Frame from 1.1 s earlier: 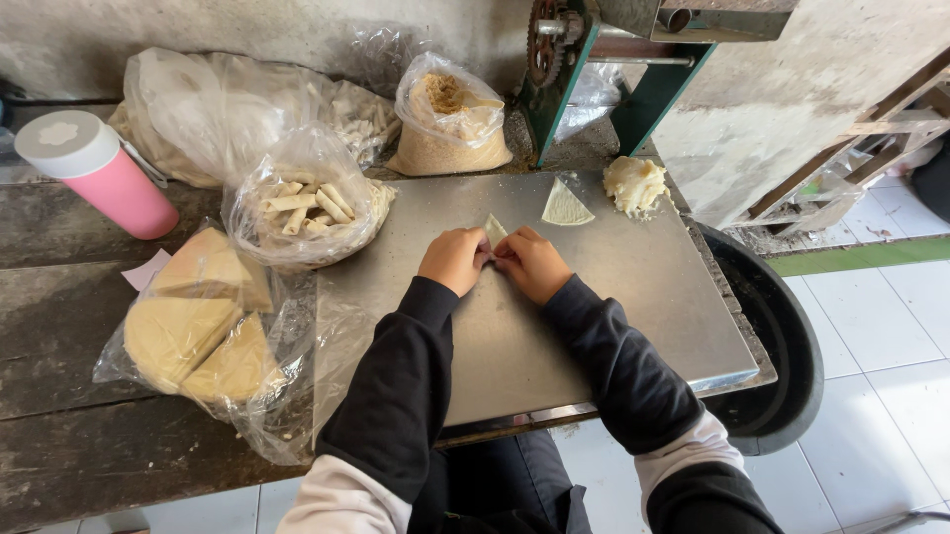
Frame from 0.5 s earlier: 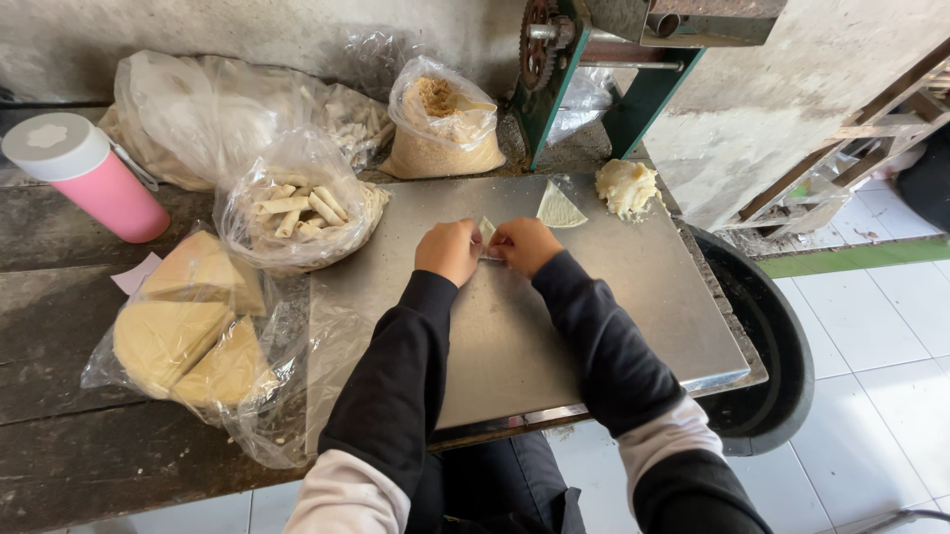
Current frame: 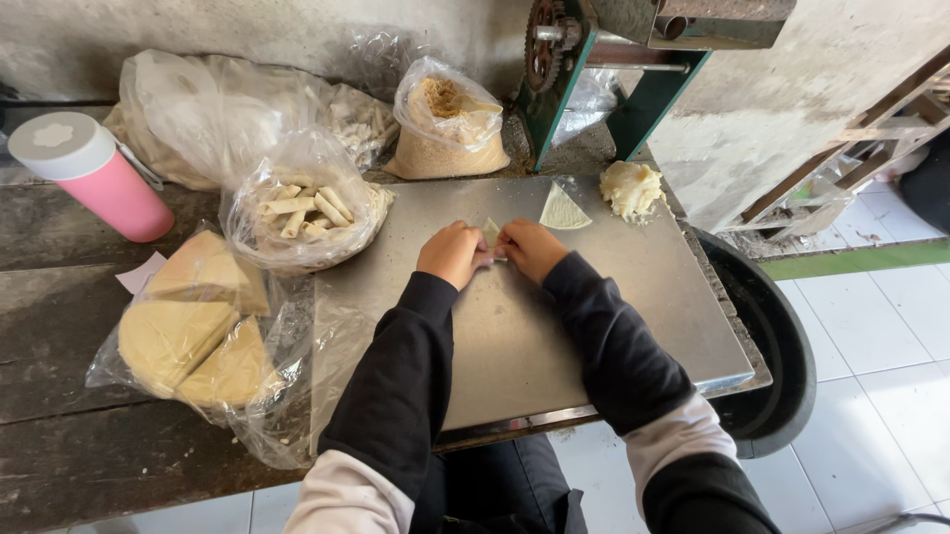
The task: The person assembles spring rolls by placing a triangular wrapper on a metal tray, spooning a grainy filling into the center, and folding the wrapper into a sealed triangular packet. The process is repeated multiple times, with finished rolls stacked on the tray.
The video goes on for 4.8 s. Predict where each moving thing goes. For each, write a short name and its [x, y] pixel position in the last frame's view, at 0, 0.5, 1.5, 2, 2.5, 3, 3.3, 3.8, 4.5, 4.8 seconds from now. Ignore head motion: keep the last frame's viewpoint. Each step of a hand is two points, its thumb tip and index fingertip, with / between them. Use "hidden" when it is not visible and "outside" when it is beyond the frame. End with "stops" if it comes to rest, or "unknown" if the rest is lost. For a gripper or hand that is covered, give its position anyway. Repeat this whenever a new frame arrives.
triangular pastry wrapper / spring roll: [491, 242] [489, 241] [489, 242] [493, 248] [483, 233] [435, 166] [275, 183] hidden hidden hidden
triangular pastry wrapper: [563, 211] [563, 211] [563, 211] [563, 211] [563, 211] [563, 211] [563, 211] [560, 213] [571, 198] [570, 187]
left hand: [488, 257]/[479, 251] [489, 251]/[476, 247] [483, 243]/[478, 241] [485, 251]/[476, 249] [473, 230]/[471, 220] [420, 173]/[409, 165] [270, 199]/[261, 195] [478, 207]/[472, 198] [494, 234]/[495, 231] [484, 232]/[484, 227]
right hand: [497, 249]/[503, 244] [497, 246]/[506, 246] [496, 239]/[501, 232] [500, 249]/[508, 244] [484, 204]/[502, 203] [483, 197]/[483, 186] [561, 173]/[562, 170] [555, 235]/[558, 219] [583, 182]/[586, 179] [579, 173]/[578, 169]

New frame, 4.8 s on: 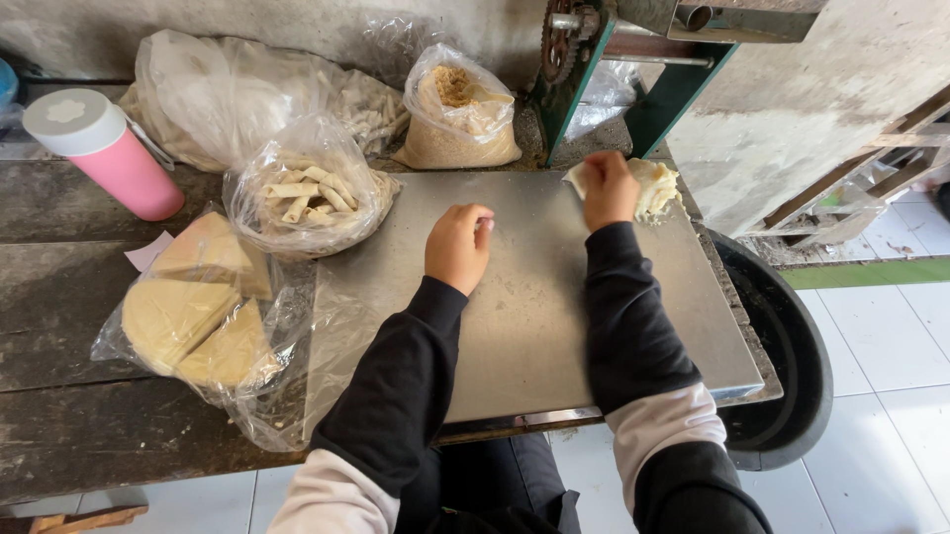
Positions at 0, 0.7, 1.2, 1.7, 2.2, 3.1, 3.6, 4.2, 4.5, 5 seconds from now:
triangular pastry wrapper: [579, 179] [497, 245] stops
small translucent plastic spoon: [487, 93] [487, 93] [487, 93] [456, 82] [484, 84] [480, 86] [473, 85] [535, 203] [521, 236] [519, 246]
left hand: [488, 222]/[488, 218] [489, 253]/[465, 242] [478, 248]/[472, 244] [482, 246]/[473, 247] [474, 250]/[467, 232] stops
right hand: [590, 166]/[589, 162] [549, 187]/[544, 179] [501, 113]/[514, 99] [482, 52]/[479, 62] [523, 62]/[511, 72] [517, 64]/[505, 76] [516, 68]/[504, 76] [582, 187]/[568, 192] [563, 227]/[550, 229] [553, 249]/[544, 248]

